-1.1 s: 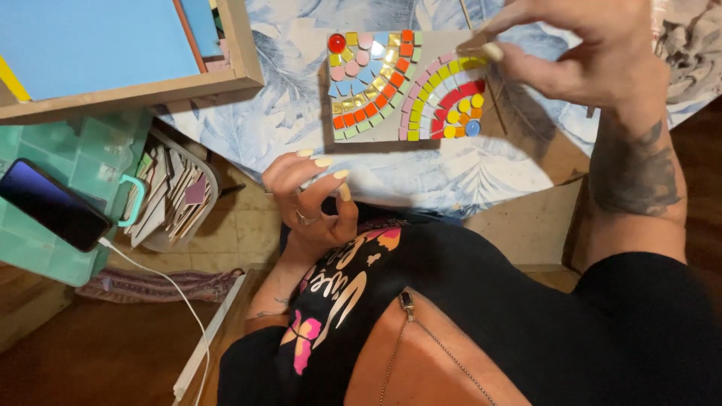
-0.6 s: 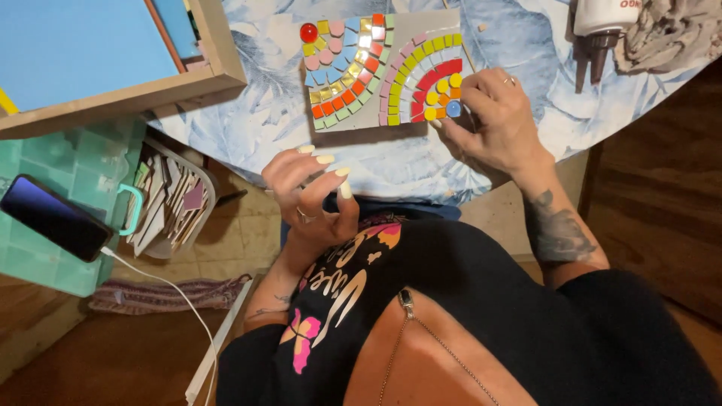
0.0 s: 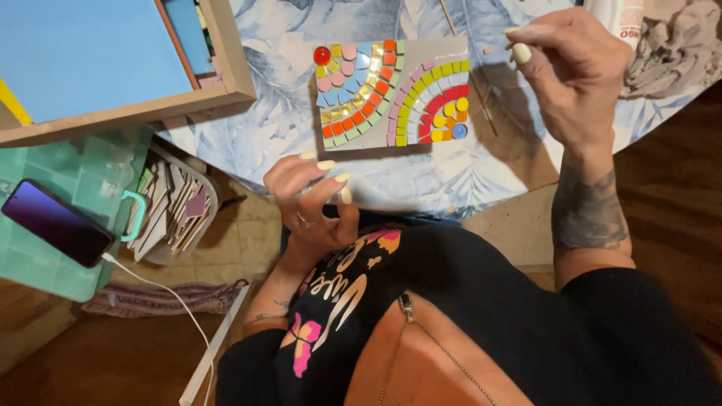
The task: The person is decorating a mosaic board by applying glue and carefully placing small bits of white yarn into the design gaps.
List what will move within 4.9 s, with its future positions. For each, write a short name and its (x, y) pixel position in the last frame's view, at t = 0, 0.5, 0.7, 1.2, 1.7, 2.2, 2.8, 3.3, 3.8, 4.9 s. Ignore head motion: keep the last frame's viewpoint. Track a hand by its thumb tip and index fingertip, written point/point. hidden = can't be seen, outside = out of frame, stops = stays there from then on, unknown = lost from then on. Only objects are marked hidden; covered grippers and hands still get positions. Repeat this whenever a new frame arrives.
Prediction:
small pink mosaic tile: (509, 46) (447, 61) stops
right hand: (514, 42)/(509, 34) (462, 57)/(464, 55) (450, 62)/(459, 54) (473, 49)/(471, 46) (455, 52)/(465, 51) (454, 53)/(457, 49) (456, 53)/(459, 50) (475, 53)/(468, 48) (474, 58)/(467, 52) (474, 90)/(449, 54)

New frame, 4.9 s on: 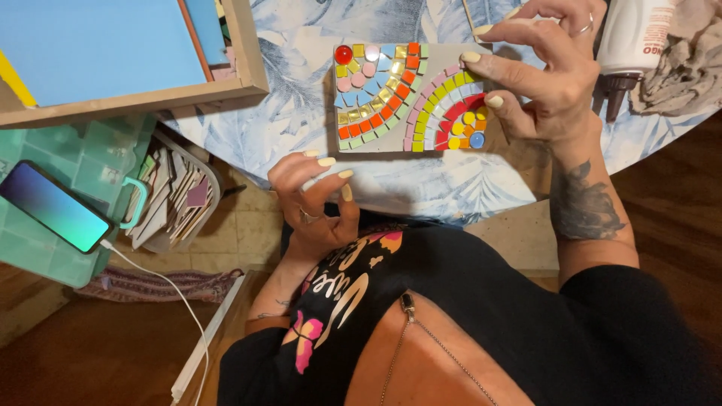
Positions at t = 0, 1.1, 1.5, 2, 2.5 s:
left hand: (346, 198)/(345, 178) (345, 196)/(346, 185) (357, 203)/(353, 186) (339, 191)/(340, 180) (331, 183)/(331, 174)
right hand: (494, 96)/(470, 57) (541, 56)/(545, 67) (476, 136)/(484, 121) (499, 97)/(497, 98) (478, 124)/(489, 123)

